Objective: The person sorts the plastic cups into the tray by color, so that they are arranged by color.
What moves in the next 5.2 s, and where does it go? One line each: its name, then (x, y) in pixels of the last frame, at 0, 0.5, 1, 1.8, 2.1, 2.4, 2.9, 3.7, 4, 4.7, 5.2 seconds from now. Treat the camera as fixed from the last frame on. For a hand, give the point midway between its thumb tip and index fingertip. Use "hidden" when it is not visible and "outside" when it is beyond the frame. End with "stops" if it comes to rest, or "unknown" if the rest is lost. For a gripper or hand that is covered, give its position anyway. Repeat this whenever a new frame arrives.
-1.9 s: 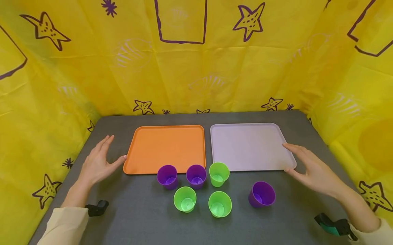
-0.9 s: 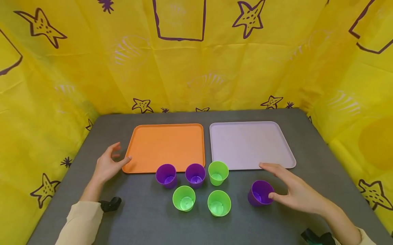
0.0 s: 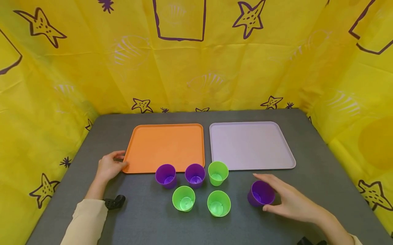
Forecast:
purple plastic cup: (261, 193) (261, 194) (262, 184) (245, 155) (234, 148) (219, 139) (194, 130) (161, 127) (154, 132) (143, 139) (139, 144)
right hand: (259, 194) (257, 195) (257, 185) (242, 156) (230, 148) (213, 139) (187, 129) (152, 124) (145, 127) (133, 135) (129, 141)

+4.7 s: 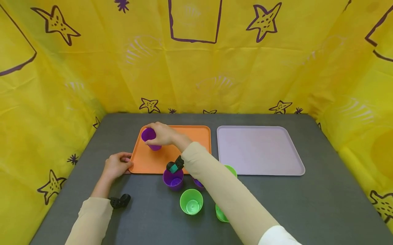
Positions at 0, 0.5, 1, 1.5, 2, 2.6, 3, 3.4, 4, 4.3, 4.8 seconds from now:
purple plastic cup: (151, 139) (147, 144) stops
purple plastic cup: (174, 179) (174, 179) (174, 179) (174, 179) (174, 179) (174, 179) (174, 179) (174, 179) (173, 177) (171, 177) (167, 170)
right hand: (142, 135) (138, 141) (135, 142) (137, 134) (143, 135) (155, 160) (162, 171) (166, 178) (167, 179) (165, 179) (161, 171)

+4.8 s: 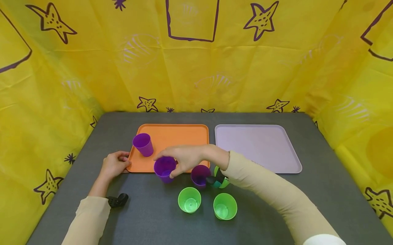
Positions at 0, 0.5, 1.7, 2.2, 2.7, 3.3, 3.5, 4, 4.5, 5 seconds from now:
purple plastic cup: (165, 169) (162, 158) (168, 143) stops
right hand: (159, 170) (156, 157) (162, 140) (162, 140) (161, 137) (165, 138) (168, 147) (178, 161) (190, 172) (195, 179)

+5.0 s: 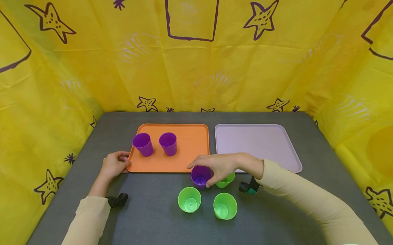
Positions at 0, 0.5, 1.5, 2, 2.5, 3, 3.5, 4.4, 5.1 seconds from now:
purple plastic cup: (201, 177) (200, 175) (195, 154) (194, 145) stops
right hand: (195, 179) (197, 178) (190, 154) (189, 144) (188, 141) (188, 142) (188, 142) (194, 133) (227, 128)

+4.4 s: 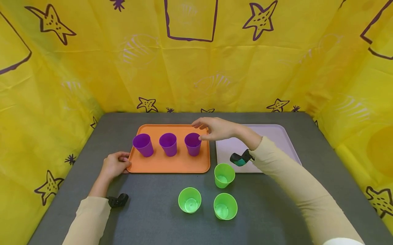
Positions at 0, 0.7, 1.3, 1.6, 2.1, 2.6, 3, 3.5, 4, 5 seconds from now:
left hand: (126, 160) (127, 160) (127, 161) (127, 161) (127, 161) (127, 160) (127, 161) (126, 159) (119, 155) (165, 179)
right hand: (193, 133) (226, 128) (263, 132) (278, 135) (297, 146) (299, 153) (297, 157) stops

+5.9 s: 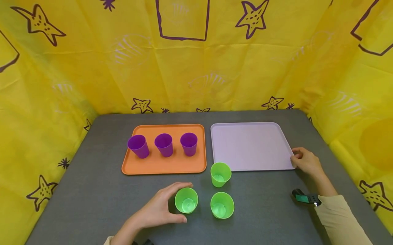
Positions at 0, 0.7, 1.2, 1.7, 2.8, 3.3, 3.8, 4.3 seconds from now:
green plastic cup: (186, 200) (185, 194) (185, 175) (197, 148) (225, 140) (228, 141) (230, 143) (231, 143)
left hand: (187, 204) (186, 197) (188, 178) (199, 150) (227, 137) (230, 138) (232, 140) (232, 137)

